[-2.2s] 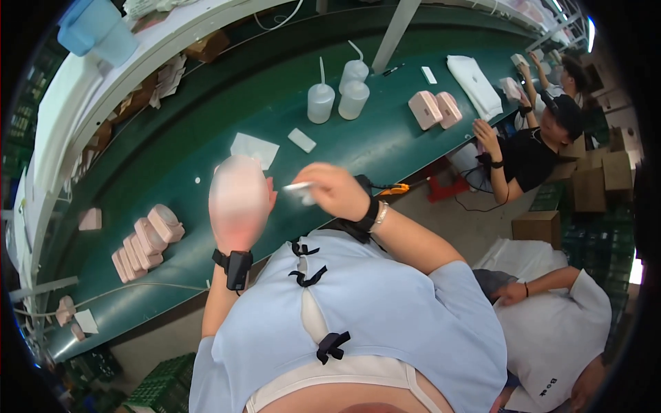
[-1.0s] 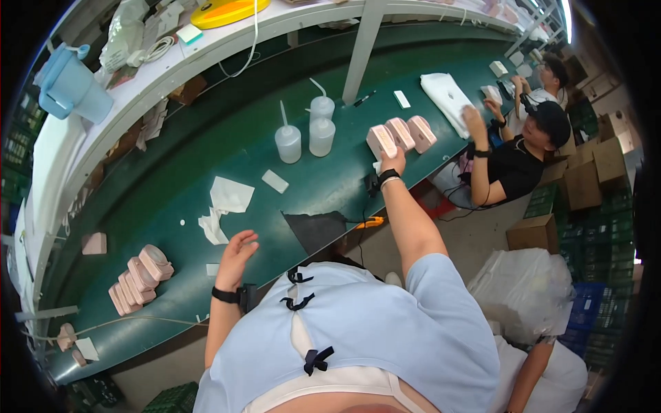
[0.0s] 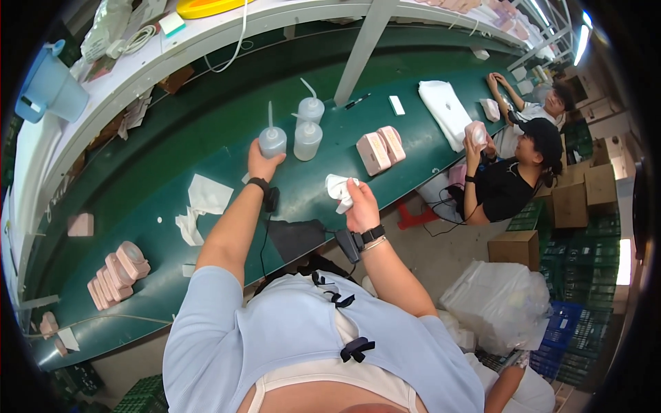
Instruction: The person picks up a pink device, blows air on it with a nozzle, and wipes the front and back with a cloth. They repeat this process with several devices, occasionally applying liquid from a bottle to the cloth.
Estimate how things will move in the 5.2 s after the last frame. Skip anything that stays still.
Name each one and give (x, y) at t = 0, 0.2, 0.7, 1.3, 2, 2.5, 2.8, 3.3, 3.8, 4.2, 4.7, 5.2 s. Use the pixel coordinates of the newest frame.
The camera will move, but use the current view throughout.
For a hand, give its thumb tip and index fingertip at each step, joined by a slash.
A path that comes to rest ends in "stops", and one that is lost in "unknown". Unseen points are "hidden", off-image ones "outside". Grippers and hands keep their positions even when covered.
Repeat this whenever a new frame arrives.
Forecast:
pink device: (82, 225) (82, 225) (82, 225) (82, 225) (82, 225) (82, 225) (82, 225) (96, 193) (110, 246) (81, 245) hidden hidden
pink device: hidden hidden hidden (78, 205) (78, 205) (78, 205) (78, 205) (78, 205) (78, 205) (78, 205) (120, 177) (131, 160)
white wiping cloth: (340, 191) (338, 189) (301, 174) (295, 180) (324, 183) (329, 187) (319, 195) (320, 216) (298, 203) (295, 200) (296, 230) (311, 254)
translucent squeeze bottle: (272, 144) (265, 153) (256, 238) (251, 248) (263, 182) (278, 155) stops
left hand: (284, 157)/(259, 137) (274, 166)/(253, 144) (262, 250)/(256, 225) (259, 257)/(253, 236) (272, 204)/(257, 173) (283, 177)/(264, 154) (151, 185)/(154, 191) (129, 183)/(137, 185) (163, 252)/(153, 259) (158, 222)/(137, 219) (136, 171)/(128, 163) (120, 162)/(121, 156)
right hand: (352, 180)/(348, 182) (351, 173)/(347, 176) (310, 160)/(306, 158) (307, 162)/(298, 164) (334, 172)/(326, 172) (334, 182)/(329, 181) (327, 189)/(322, 188) (326, 207)/(321, 208) (301, 193)/(297, 194) (299, 189)/(296, 191) (301, 214)/(297, 212) (309, 247)/(305, 247)

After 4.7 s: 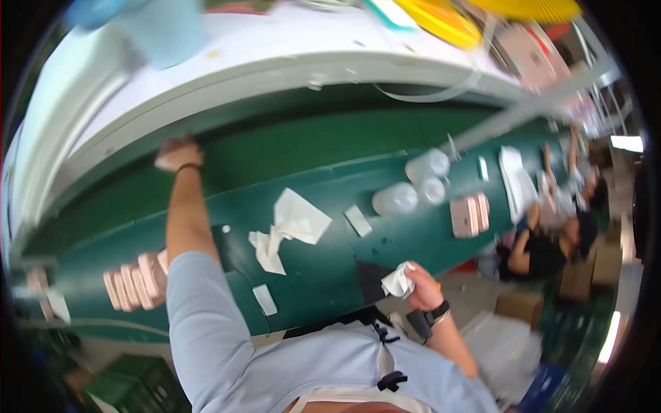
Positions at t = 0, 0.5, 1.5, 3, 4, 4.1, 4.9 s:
pink device: (176, 154) (197, 139) (254, 300) (173, 369) (212, 334) (215, 334) (232, 343)
white wiping cloth: (398, 281) (397, 302) hidden hidden hidden hidden hidden
orange air blow gun: (431, 289) (431, 289) (444, 266) (258, 355) (431, 282) (433, 281) (422, 279)
left hand: (196, 151)/(186, 139) (182, 137)/(183, 128) (227, 302)/(224, 275) (173, 371)/(174, 360) (213, 328)/(226, 321) (217, 326)/(230, 320) (236, 318)/(257, 331)
right hand: (408, 267)/(402, 263) (396, 294)/(392, 293) (434, 275)/(433, 272) (283, 354)/(281, 337) (417, 291)/(417, 285) (418, 290)/(419, 284) (410, 271)/(405, 275)

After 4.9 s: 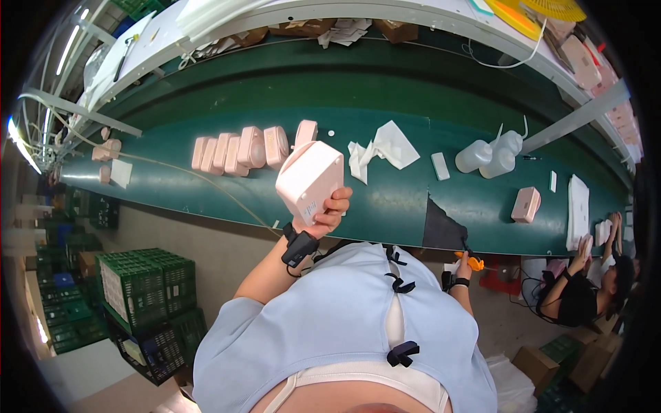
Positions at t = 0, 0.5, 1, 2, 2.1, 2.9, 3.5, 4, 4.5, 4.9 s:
pink device: (306, 133) (306, 133) (306, 133) (306, 133) (306, 133) (331, 157) (257, 215) (247, 225) (234, 224) (248, 203)
pink device: (310, 182) (361, 166) (396, 165) (542, 227) (540, 225) (542, 219) stops
white wiping cloth: hidden (451, 244) (427, 214) hidden hidden (455, 273) hidden hidden hidden hidden
orange air blow gun: (473, 262) (484, 256) (484, 256) (484, 256) (484, 256) (481, 255) (336, 224) (306, 218) (316, 231) (350, 225)
left hand: (319, 176)/(332, 191) (339, 168)/(343, 164) (390, 189)/(392, 181) (343, 198)/(335, 171) (335, 186)/(320, 160) (322, 157)/(325, 154) (258, 217)/(249, 205) (244, 225)/(243, 211) (233, 228)/(244, 212) (240, 209)/(217, 198)
right hand: (465, 249)/(460, 253) (438, 233)/(439, 231) (419, 180)/(407, 185) (541, 227)/(548, 235) (544, 224)/(550, 230) (468, 258)/(469, 255) (362, 232)/(370, 219) (345, 227)/(352, 212) (350, 240)/(357, 224) (371, 239)/(379, 226)

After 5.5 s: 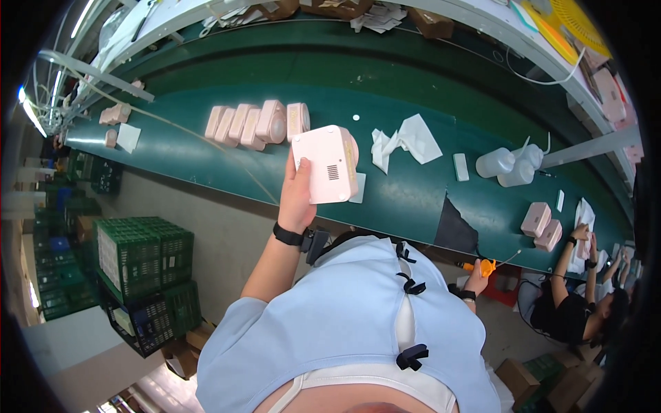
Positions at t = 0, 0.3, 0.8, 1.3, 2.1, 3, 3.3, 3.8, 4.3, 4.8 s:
pink device: (325, 164) (340, 169) (364, 161) (484, 194) (558, 245) (560, 240) stops
pink device: (297, 120) (297, 120) (297, 120) (297, 120) (297, 120) (302, 121) (294, 121) (309, 124) (291, 169) (266, 207)
white wiping cloth: hidden (459, 270) (459, 266) (480, 240) hidden hidden hidden (457, 275) hidden hidden
orange air blow gun: (485, 267) (483, 270) (485, 261) (485, 261) (485, 261) (485, 261) (485, 261) (485, 263) (386, 208) (330, 201)
left hand: (302, 160)/(303, 142) (323, 167)/(349, 165) (361, 165)/(383, 164) (459, 185)/(457, 162) (385, 202)/(381, 190) (310, 140)/(290, 129) (299, 121)/(276, 108) (300, 121)/(302, 117) (283, 167)/(281, 152) (261, 203)/(264, 180)
right hand: (478, 260)/(480, 261) (476, 257)/(476, 256) (458, 251)/(456, 253) (478, 213)/(482, 199) (548, 247)/(552, 255) (557, 246)/(561, 247) (497, 289)/(497, 282) (471, 261)/(467, 265) (404, 218)/(403, 204) (367, 212)/(376, 200)

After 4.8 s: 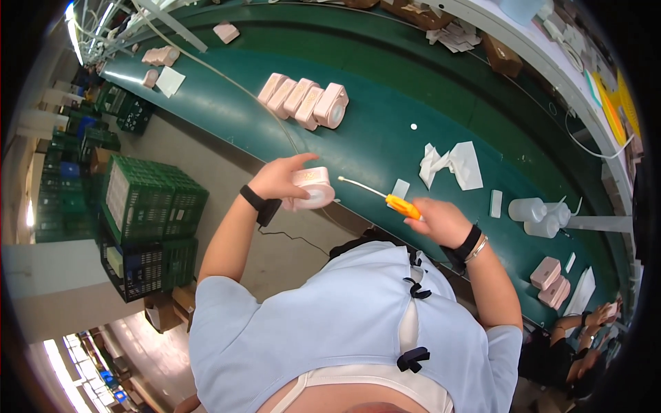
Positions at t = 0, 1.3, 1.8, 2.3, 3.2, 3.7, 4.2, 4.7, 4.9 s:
pink device: (311, 189) (348, 157) (396, 191) (404, 196) (402, 180) (415, 190) (420, 184) (433, 184) (434, 183)
white wiping cloth: hidden hidden (457, 309) (463, 296) (482, 239) (434, 203) (451, 195) (454, 191) (460, 189)
orange air blow gun: (403, 206) (461, 264) (484, 303) (485, 301) (492, 299) (499, 298) stops
left hand: (307, 183)/(313, 161) (342, 153)/(370, 155) (386, 159)/(420, 166) (389, 168)/(411, 169) (409, 187)/(433, 181) (414, 194)/(408, 213) (423, 197)/(413, 207) (432, 201)/(418, 208) (433, 200)/(420, 206)
right hand: (410, 223)/(421, 214) (446, 275)/(452, 266) (475, 294)/(478, 294) (480, 289)/(477, 288) (488, 238)/(493, 232) (446, 213)/(448, 210) (467, 209)/(472, 202) (452, 211)/(456, 208) (459, 207)/(464, 205)

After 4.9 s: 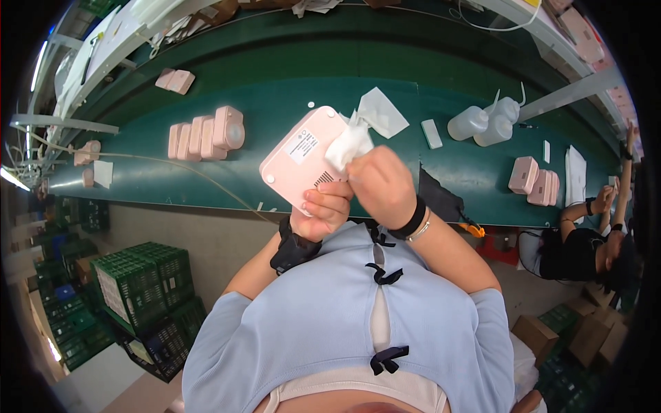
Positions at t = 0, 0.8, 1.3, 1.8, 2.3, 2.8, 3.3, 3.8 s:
pink device: (307, 161) (307, 164) (313, 169) (314, 171) (311, 194) (327, 187) (341, 183) (341, 177)
white wiping cloth: (348, 148) (424, 148) (384, 160) (384, 161) (432, 171) hidden hidden hidden
white and teal buffing block: (432, 133) (432, 133) (432, 133) (432, 133) (428, 131) (426, 137) (422, 142) (383, 155)
left hand: (331, 172)/(318, 186) (328, 175)/(329, 180) (338, 181)/(316, 200) (338, 183)/(317, 207) (293, 169)/(333, 169) (291, 171)/(350, 166) (297, 175)/(359, 159) (319, 185)/(347, 132)
right hand: (360, 166)/(359, 162) (427, 145)/(437, 133) (381, 192)/(362, 175) (386, 195)/(368, 182) (434, 145)/(436, 142) (436, 154)/(440, 144) (423, 156)/(429, 141) (393, 193)/(375, 159)

